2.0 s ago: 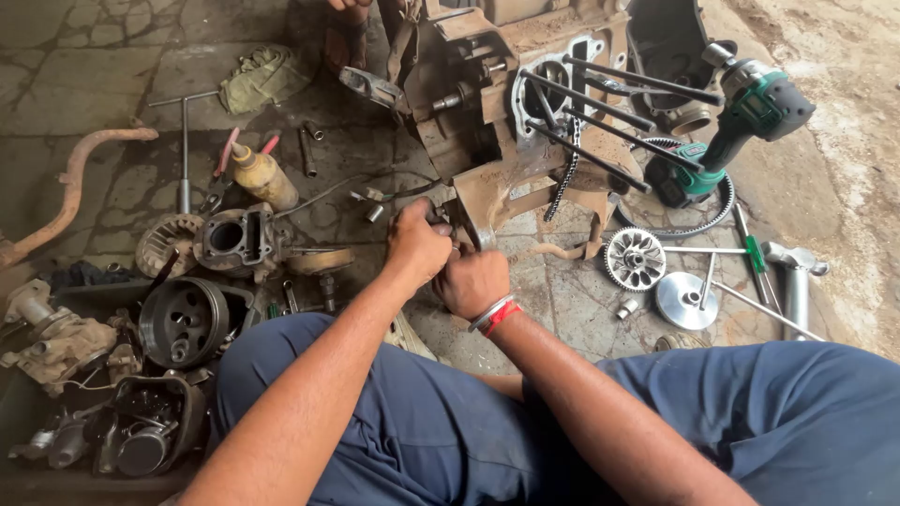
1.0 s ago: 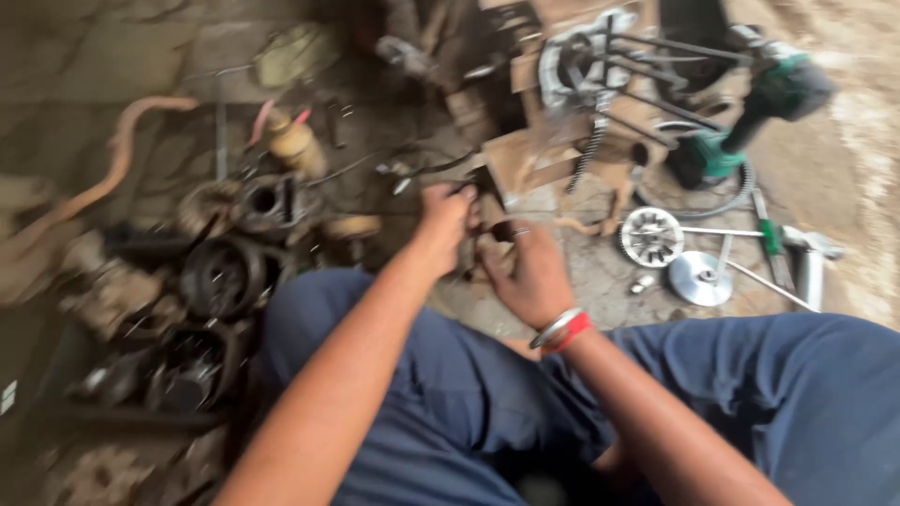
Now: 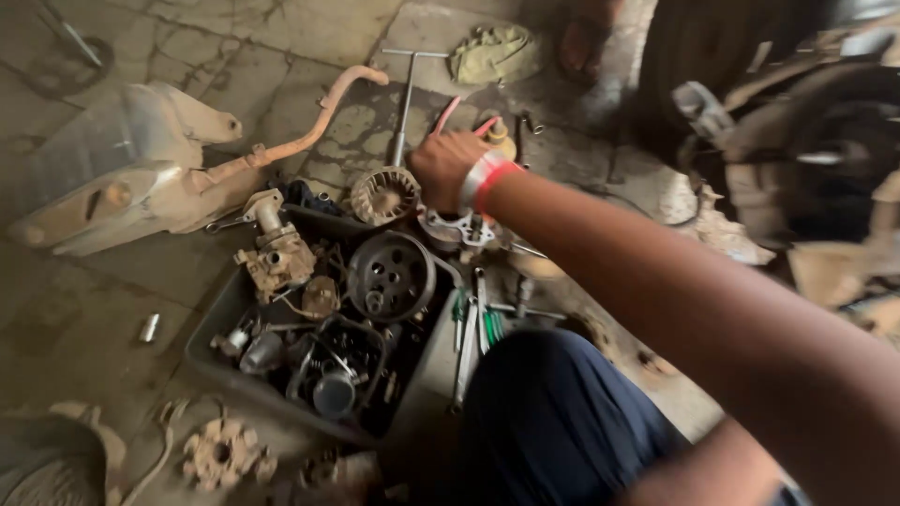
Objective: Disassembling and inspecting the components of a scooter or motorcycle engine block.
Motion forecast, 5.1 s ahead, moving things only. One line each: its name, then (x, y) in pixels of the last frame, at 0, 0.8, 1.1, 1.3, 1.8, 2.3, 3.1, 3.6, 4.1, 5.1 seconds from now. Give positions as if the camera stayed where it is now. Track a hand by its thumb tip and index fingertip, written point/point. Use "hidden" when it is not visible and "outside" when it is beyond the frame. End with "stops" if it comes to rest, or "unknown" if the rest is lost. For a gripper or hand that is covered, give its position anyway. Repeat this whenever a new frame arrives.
red-handled pliers: (449, 118) (454, 124) (396, 69) (438, 111) (727, 501) (666, 304) (670, 271) (675, 264) (679, 267) (678, 275)
left hand: (583, 221)/(579, 227) (501, 211)/(484, 204) (554, 193)/(534, 171) (615, 211)/(600, 173) (671, 264)/(669, 277) (691, 277)/(679, 270) (701, 277)/(690, 273) (695, 280)/(682, 280) (710, 296)/(689, 289) (705, 316)/(688, 303)
right hand: (435, 189)/(439, 179) (412, 135)/(401, 124) (405, 113)/(410, 40) (514, 98)/(535, 20) (832, 485)/(833, 502) (698, 367)/(698, 339) (707, 322)/(722, 320) (713, 319)/(727, 320) (735, 331)/(737, 323) (737, 317)/(748, 313)

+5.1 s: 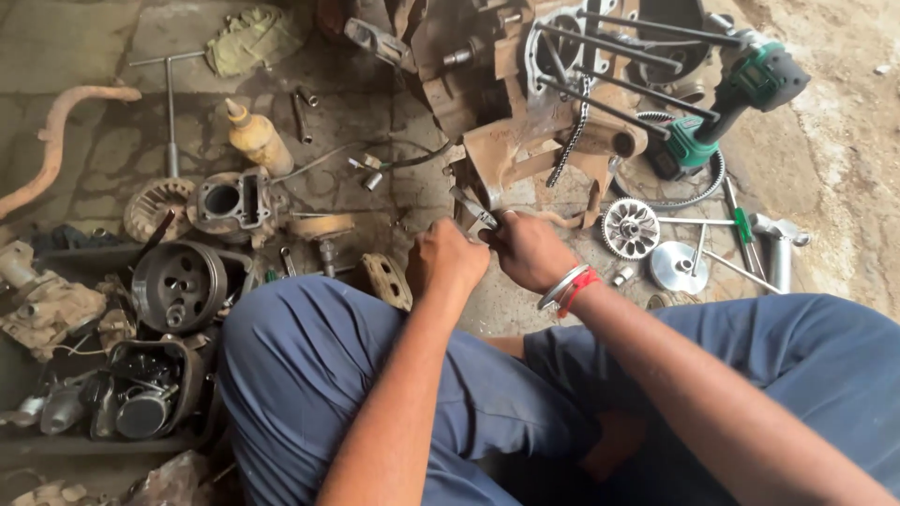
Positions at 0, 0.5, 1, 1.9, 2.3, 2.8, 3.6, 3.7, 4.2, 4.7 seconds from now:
red-handled pliers: (478, 212) (475, 203) (477, 236) (689, 215) (799, 252) (750, 204) (823, 268) (828, 271) (852, 286) (852, 286)
scooter engine block with wheel and stand: (520, 67) (520, 67) (520, 67) (520, 67) (520, 67) (520, 67) (520, 67) (528, 55) (519, 56) (494, 57)
left hand: (471, 243)/(459, 237) (480, 252)/(458, 241) (483, 275)/(471, 263) (471, 267)/(457, 261) (494, 284)/(490, 279) (599, 274)/(584, 271) (486, 231)/(409, 227) (495, 226)/(438, 218) (483, 205)/(449, 189) (458, 200)/(428, 187)
right hand: (489, 234)/(500, 227) (478, 235)/(492, 244) (505, 248)/(510, 233) (679, 236)/(666, 214) (797, 278)/(790, 273) (714, 221)/(713, 204) (791, 237)/(799, 240) (771, 232)/(783, 226) (655, 105)/(614, 115) (627, 103)/(589, 116)

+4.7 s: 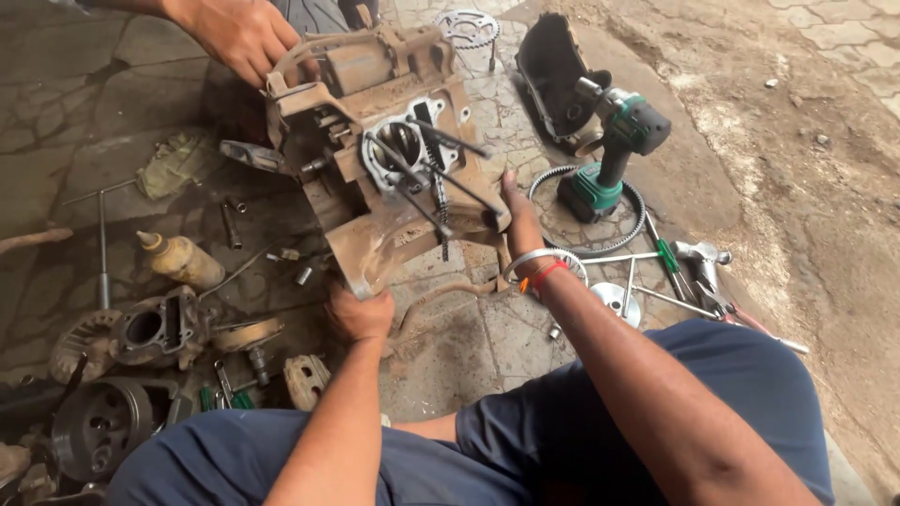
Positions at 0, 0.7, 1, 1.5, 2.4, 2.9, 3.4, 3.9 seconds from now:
scooter engine block with wheel and stand: (382, 148) (366, 161) (360, 167) (375, 169) (415, 146) (376, 132) (365, 140) (353, 139)
left hand: (380, 280)/(349, 272) (334, 277)/(314, 270) (325, 275)/(304, 267) (315, 268)/(298, 249) (429, 333)/(392, 304) (369, 281)/(338, 274) (365, 272)/(305, 283) (314, 267)/(293, 261)
right hand: (512, 172)/(488, 185) (487, 220)/(467, 244) (483, 233)/(466, 263) (455, 293)/(452, 302) (437, 280)/(446, 293) (353, 279)/(370, 288) (496, 137)/(514, 120) (486, 155)/(495, 159)

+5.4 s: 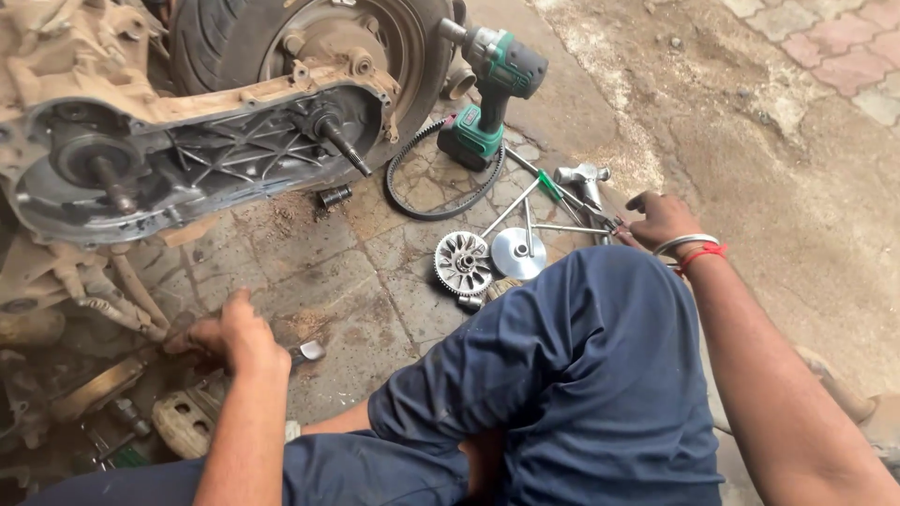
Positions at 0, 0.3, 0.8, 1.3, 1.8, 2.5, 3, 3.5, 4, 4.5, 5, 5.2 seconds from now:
steel T-handle socket wrench: (588, 231) (588, 231) (588, 231) (588, 231) (527, 243) hidden outside outside outside outside outside outside
left hand: (229, 285)/(204, 295) (253, 290)/(221, 300) (259, 300)/(228, 307) (266, 288)/(245, 292) (266, 283)/(249, 290) (310, 262)/(307, 280) (169, 272)/(159, 248) (196, 247)/(166, 215) (302, 381)/(280, 392) (309, 370)/(294, 396) (218, 359)/(221, 350) (170, 338)/(186, 327)
right hand: (624, 227)/(633, 206) (677, 277)/(696, 253) (673, 361)/(685, 354) (526, 224)/(549, 213) (534, 234)/(542, 231) (484, 246)/(510, 247) (247, 442)/(244, 442) (232, 372)/(210, 382) (270, 401)/(265, 398) (307, 403)/(293, 395) (247, 375)/(238, 373) (206, 388)/(202, 397)

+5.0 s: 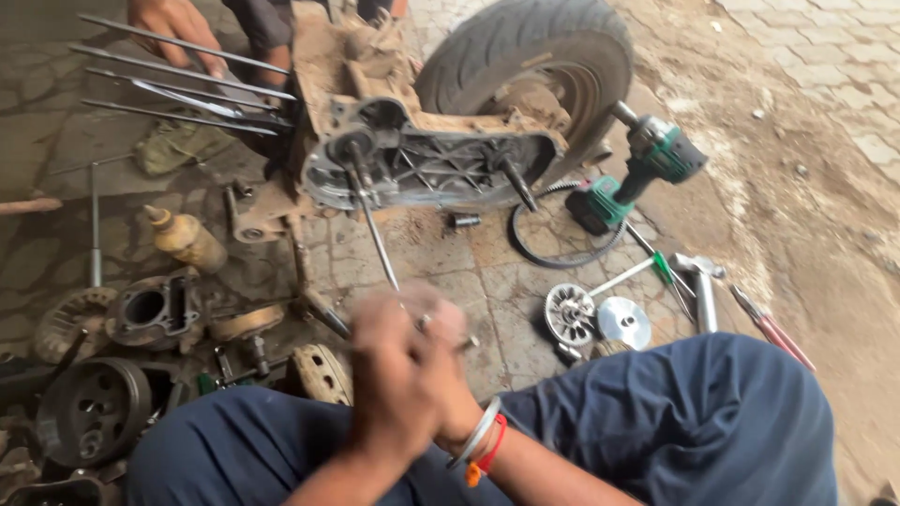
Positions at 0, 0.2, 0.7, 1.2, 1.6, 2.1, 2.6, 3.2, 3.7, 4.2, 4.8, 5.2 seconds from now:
steel T-handle socket wrench: (378, 243) (369, 262) (374, 271) (378, 270) (380, 272) (387, 259) (394, 264) (390, 272) stops
silver metal fork tube: (703, 299) (703, 299) (703, 299) (703, 299) (703, 299) (703, 299) (703, 299) (700, 290) (777, 259) (622, 316) (594, 313) (587, 319)
left hand: (450, 311)/(436, 307) (370, 290)/(370, 286) (387, 295)/(399, 282) (396, 290)/(409, 298) (416, 313)/(391, 333) (430, 417)/(459, 330) (413, 362)/(431, 334) (420, 382)/(426, 369) (424, 375)/(426, 373) (423, 379)/(425, 379) (422, 373)/(426, 373) (421, 368)/(423, 374)
right hand: (399, 341)/(385, 339) (387, 339)/(373, 346) (413, 337)/(396, 368) (418, 327)/(396, 354) (414, 335)/(413, 330) (418, 335)/(382, 329) (693, 242)/(695, 233) (688, 300)/(705, 310) (797, 257)/(791, 270) (768, 250)/(689, 270) (717, 250)/(661, 281) (702, 253)/(653, 289)

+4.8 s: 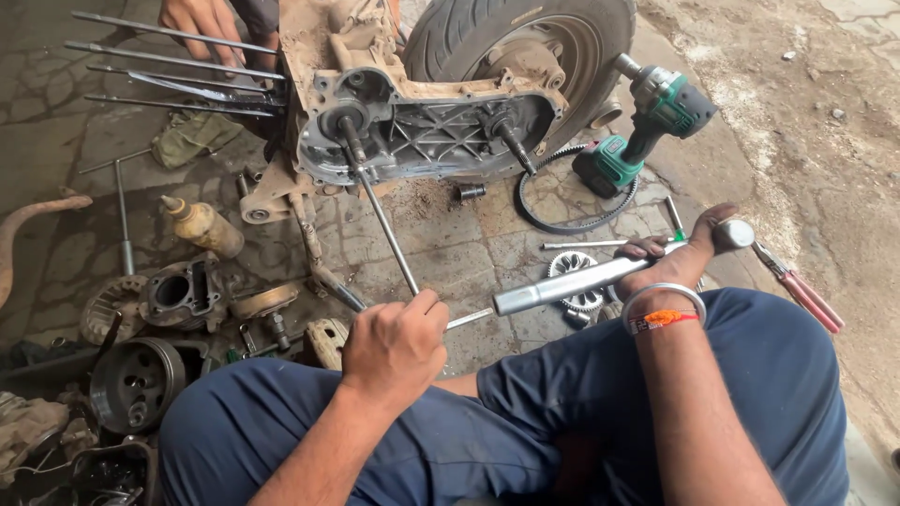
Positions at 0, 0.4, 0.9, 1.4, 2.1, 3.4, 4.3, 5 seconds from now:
steel T-handle socket wrench: (390, 236) (391, 232) (390, 232) (386, 233) (387, 232) (374, 241) (383, 251) (405, 225)
silver metal fork tube: (605, 275) (598, 281) (556, 289) (543, 295) (566, 292) (477, 272) (553, 268) (600, 262)
left hand: (427, 333)/(430, 332) (426, 327)/(427, 332) (427, 327)/(430, 329) (423, 333)/(436, 303) (476, 362)/(465, 309) (482, 328)/(460, 313) (461, 331)/(441, 355) (459, 326)/(450, 310)
right hand: (737, 207)/(677, 242) (720, 211)/(668, 250) (648, 216)/(623, 249) (614, 218)/(636, 233) (623, 218)/(643, 229) (491, 152)/(523, 115) (648, 120)/(666, 131) (702, 170)/(718, 191)

